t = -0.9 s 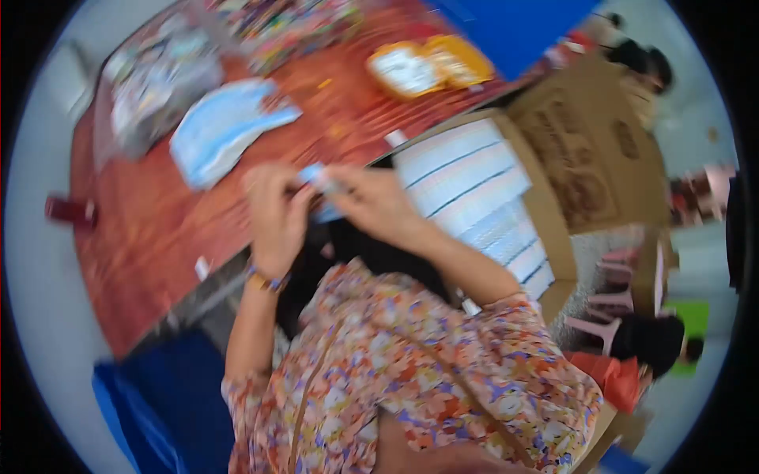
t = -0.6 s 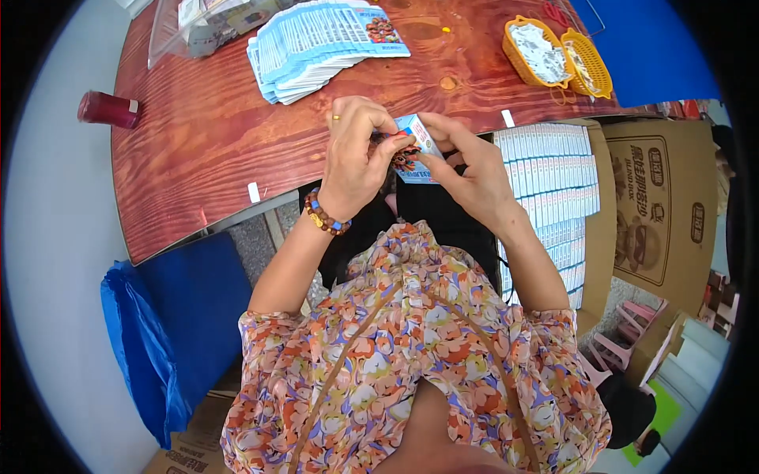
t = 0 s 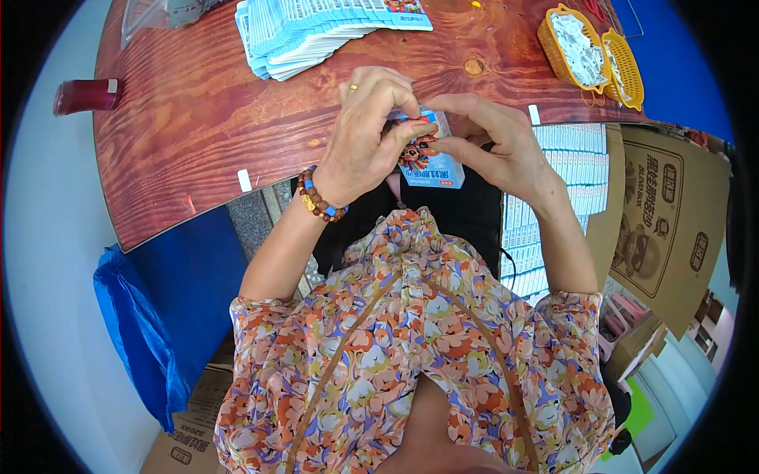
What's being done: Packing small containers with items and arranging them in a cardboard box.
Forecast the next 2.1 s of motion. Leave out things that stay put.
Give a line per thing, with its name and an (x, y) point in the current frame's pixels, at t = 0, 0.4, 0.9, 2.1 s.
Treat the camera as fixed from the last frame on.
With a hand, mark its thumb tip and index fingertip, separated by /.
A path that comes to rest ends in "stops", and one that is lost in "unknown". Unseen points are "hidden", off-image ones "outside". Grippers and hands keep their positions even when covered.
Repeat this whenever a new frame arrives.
small light-blue printed box: (428, 150) (430, 152) (450, 148) (500, 240)
left hand: (425, 129)/(412, 116) (430, 132)/(420, 114) (445, 121)/(449, 106) (409, 99)/(421, 87)
right hand: (441, 145)/(430, 106) (443, 142)/(434, 120) (459, 141)/(462, 93) (498, 246)/(504, 238)

